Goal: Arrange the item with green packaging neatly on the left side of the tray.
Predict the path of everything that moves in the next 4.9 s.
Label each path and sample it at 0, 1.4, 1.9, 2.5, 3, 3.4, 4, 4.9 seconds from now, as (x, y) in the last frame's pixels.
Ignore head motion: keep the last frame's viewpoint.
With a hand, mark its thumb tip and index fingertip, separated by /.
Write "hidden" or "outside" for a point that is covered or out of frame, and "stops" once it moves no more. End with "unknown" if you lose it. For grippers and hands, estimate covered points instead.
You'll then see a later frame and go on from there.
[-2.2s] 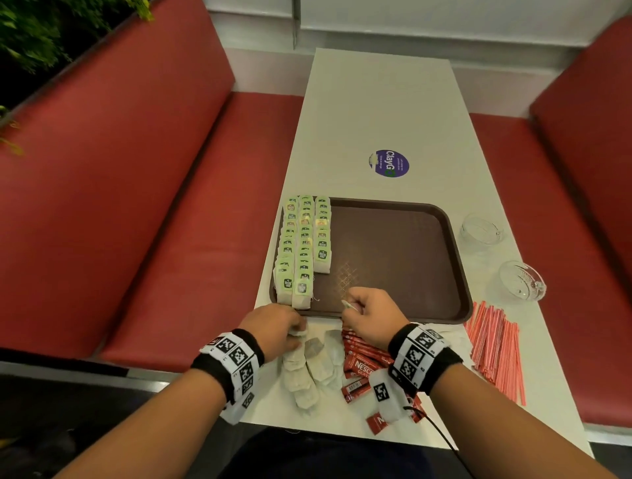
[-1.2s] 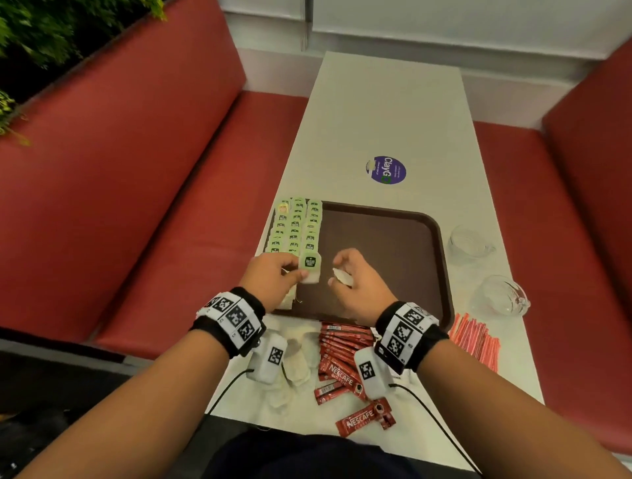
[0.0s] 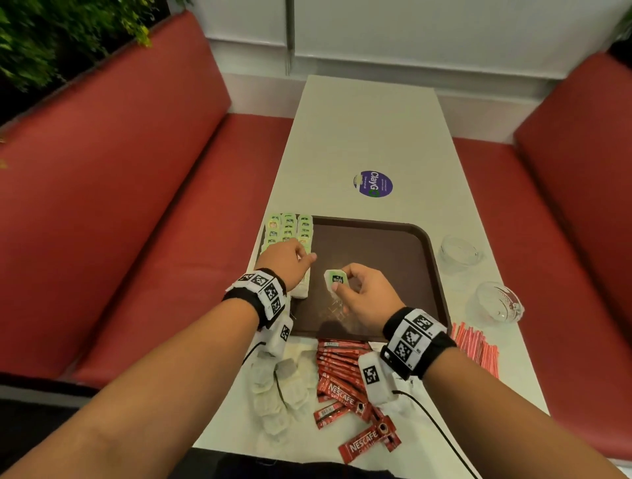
tea bag with green tag: (336, 281) (304, 287) (299, 290) (299, 290) (299, 290) (299, 290) hidden hidden
tea bag with green tag: hidden hidden (267, 358) (265, 370) (301, 330) (296, 312) (301, 303) hidden
tea bag with green tag: hidden hidden (290, 370) (289, 371) (317, 326) (332, 302) (343, 292) (307, 297)
left hand: (315, 253)/(302, 258) (309, 290)/(293, 282) (271, 357)/(272, 351) (261, 359)/(265, 355) (295, 324)/(298, 323) (295, 296)/(296, 299) (301, 310)/(301, 297) (303, 284)/(302, 289)
right hand: (333, 282)/(336, 285) (347, 332)/(342, 336) (300, 384)/(293, 368) (291, 375)/(294, 370) (305, 336)/(305, 331) (327, 309)/(327, 297) (337, 294)/(337, 295) (326, 313)/(327, 296)

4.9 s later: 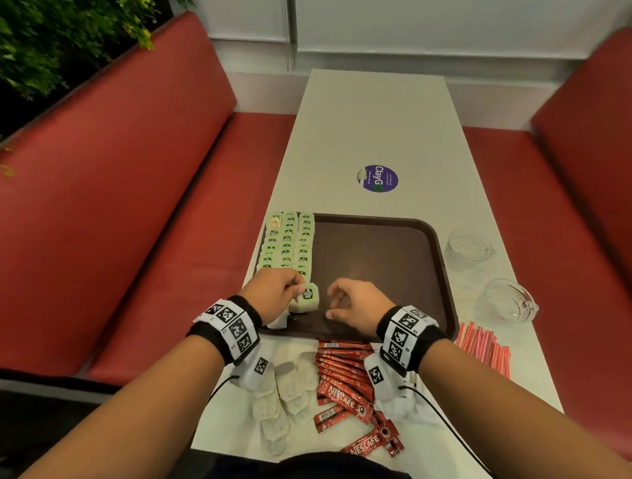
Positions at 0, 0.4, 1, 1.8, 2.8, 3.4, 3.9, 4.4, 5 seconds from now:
tea bag with green tag: hidden (264, 381) (264, 381) (262, 383) (300, 318) (303, 302) hidden hidden hidden
tea bag with green tag: (288, 380) (288, 380) (288, 380) (288, 382) (319, 320) (337, 306) (338, 299) (322, 293) (298, 307)
left hand: (302, 285)/(301, 290) (301, 296)/(295, 286) (300, 302)/(300, 288) (266, 400)/(266, 372) (298, 308)/(300, 310) (307, 283)/(289, 284) (324, 276)/(310, 287) (315, 286)/(315, 288) (303, 299)/(301, 289)
right hand: (326, 314)/(326, 296) (340, 336)/(340, 335) (339, 333)/(338, 333) (295, 397)/(286, 380) (310, 326)/(309, 323) (332, 310)/(330, 307) (334, 300)/(334, 302) (317, 302)/(325, 298) (338, 336)/(336, 334)

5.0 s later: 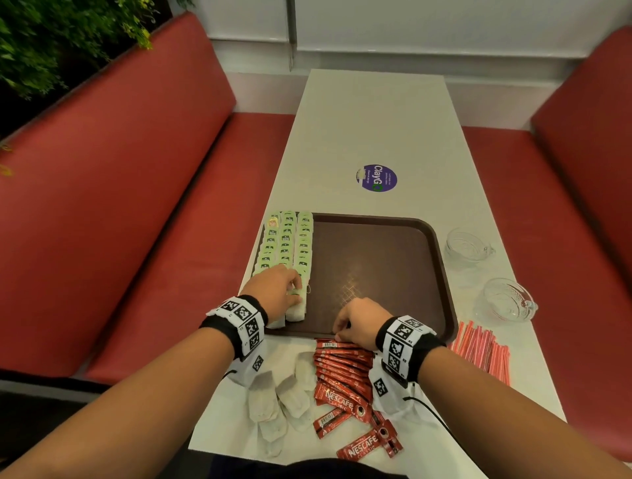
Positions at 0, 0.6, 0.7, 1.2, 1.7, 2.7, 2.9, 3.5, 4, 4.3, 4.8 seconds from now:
tea bag with green tag: (262, 399) (262, 399) (262, 399) (261, 409) (266, 398) (286, 327) (295, 312) (299, 304) hidden hidden hidden
tea bag with green tag: (292, 396) (292, 396) (292, 396) (290, 396) (293, 388) (310, 306) (325, 303) (335, 303) (317, 306) (299, 305) (304, 311)
left hand: (301, 298)/(299, 288) (303, 309)/(303, 295) (301, 314)/(300, 304) (267, 428)/(268, 392) (263, 390)/(268, 380) (280, 313)/(283, 313) (292, 300)/(294, 298) (305, 313)/(303, 297) (320, 298)/(319, 295) (298, 294)/(298, 294) (310, 303)/(296, 301)
right hand: (336, 335)/(334, 334) (322, 334)/(322, 328) (314, 344)/(311, 337) (297, 414)/(288, 394) (303, 394)/(287, 386) (311, 299)/(312, 307) (329, 290)/(329, 300) (331, 301)/(335, 302) (315, 305)/(320, 281) (318, 315)/(319, 292) (335, 335)/(333, 334)

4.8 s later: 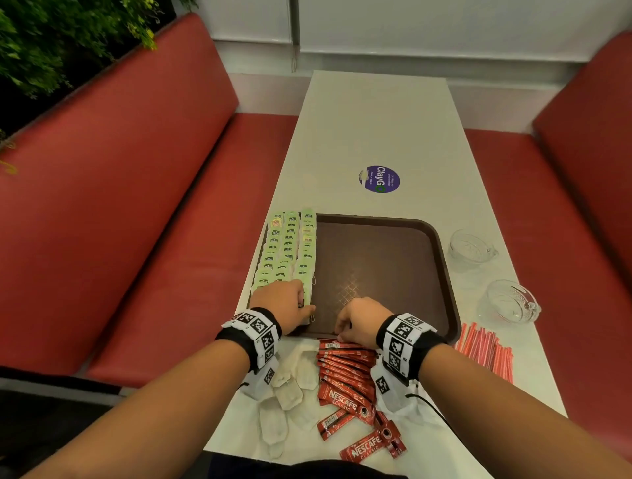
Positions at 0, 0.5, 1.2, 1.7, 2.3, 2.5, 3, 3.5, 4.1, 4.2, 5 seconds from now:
tea bag with green tag: (279, 373) (279, 373) (273, 372) (276, 371) (273, 363) (274, 355) (288, 316) (298, 314) (301, 311) (302, 313) hidden
tea bag with green tag: (307, 370) (307, 370) (299, 372) (299, 371) (297, 366) (299, 351) (305, 312) (332, 305) (329, 305) (328, 305) (298, 314)
left hand: (313, 303)/(299, 301) (300, 308)/(293, 311) (281, 380)/(275, 365) (272, 362)/(274, 355) (270, 352)/(271, 349) (268, 345)/(269, 344) (285, 306)/(288, 309) (295, 300)/(297, 299) (299, 316)/(300, 303) (305, 309)/(302, 301) (297, 306)/(297, 297)
right hand: (339, 336)/(336, 335) (313, 343)/(311, 333) (309, 380)/(305, 364) (310, 373)/(310, 367) (307, 374)/(308, 365) (293, 358)/(297, 356) (296, 319)/(299, 318) (328, 308)/(330, 306) (324, 299)/(329, 299) (325, 300)/(328, 296) (327, 310)/(312, 296)

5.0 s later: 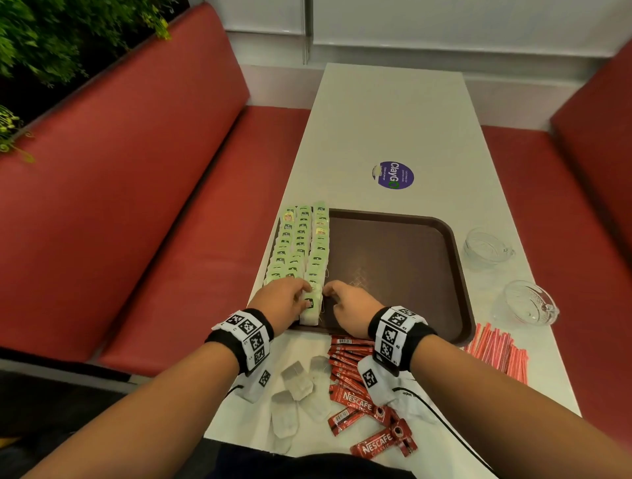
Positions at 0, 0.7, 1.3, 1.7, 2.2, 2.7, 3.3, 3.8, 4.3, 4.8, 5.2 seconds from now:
tea bag with green tag: (284, 414) (284, 414) (283, 405) (284, 368) (300, 315) (290, 306) (290, 307) hidden hidden hidden hidden
tea bag with green tag: (297, 380) (297, 380) (296, 375) (311, 335) (317, 316) (332, 293) (325, 297) (305, 292) (309, 310) stops
left hand: (309, 300)/(309, 292) (303, 350)/(299, 347) (287, 424)/(288, 395) (291, 372)/(294, 364) (303, 312)/(307, 312) (288, 297)/(289, 303) (295, 314)/(282, 308) (301, 297)/(293, 303) (308, 309)/(294, 304) (280, 278)/(278, 272) (273, 275)/(268, 270)
right hand: (340, 306)/(325, 292) (311, 349)/(305, 328) (296, 382)/(298, 374) (304, 342)/(307, 345) (305, 321)/(307, 324) (327, 299)/(332, 291) (319, 302)/(321, 300) (310, 290)/(312, 281) (331, 302)/(318, 302) (336, 285)/(334, 263) (322, 275)/(316, 262)

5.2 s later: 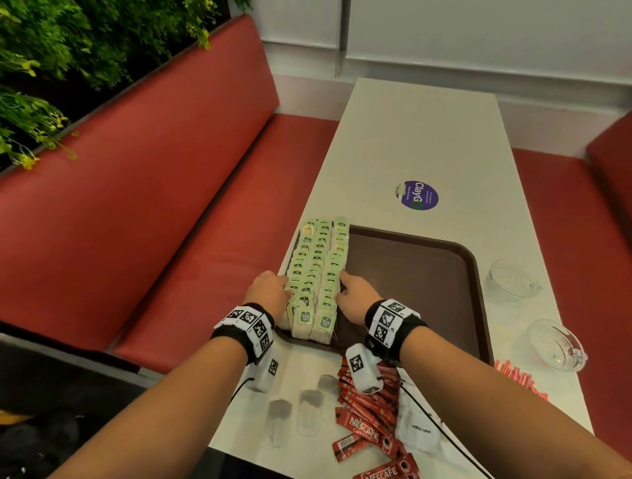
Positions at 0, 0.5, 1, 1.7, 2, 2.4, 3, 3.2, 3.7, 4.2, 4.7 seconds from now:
tea bag with green tag: (279, 421) (279, 421) (279, 421) (279, 421) (278, 410) (280, 346) (313, 327) (310, 311) (292, 315) (291, 316) hidden
tea bag with green tag: (310, 411) (310, 411) (310, 411) (310, 411) (302, 408) (314, 354) (323, 322) (328, 312) (342, 302) (338, 305) (309, 307)
left hand: (289, 288)/(284, 282) (292, 260)/(295, 262) (297, 253)/(298, 245) (284, 414)/(283, 392) (278, 402)/(279, 391) (276, 337)/(280, 332) (317, 328)/(317, 323) (306, 304)/(309, 306) (287, 303)/(290, 297) (299, 317)/(292, 309) (309, 299)/(310, 298)
right hand: (338, 293)/(332, 278) (340, 274)/(338, 262) (335, 268)/(336, 243) (302, 402)/(298, 383) (302, 393)/(292, 386) (320, 349)/(314, 349) (313, 329)/(321, 328) (311, 319)/(320, 319) (337, 309)/(341, 301) (325, 313)/(332, 311) (338, 302)/(337, 294)

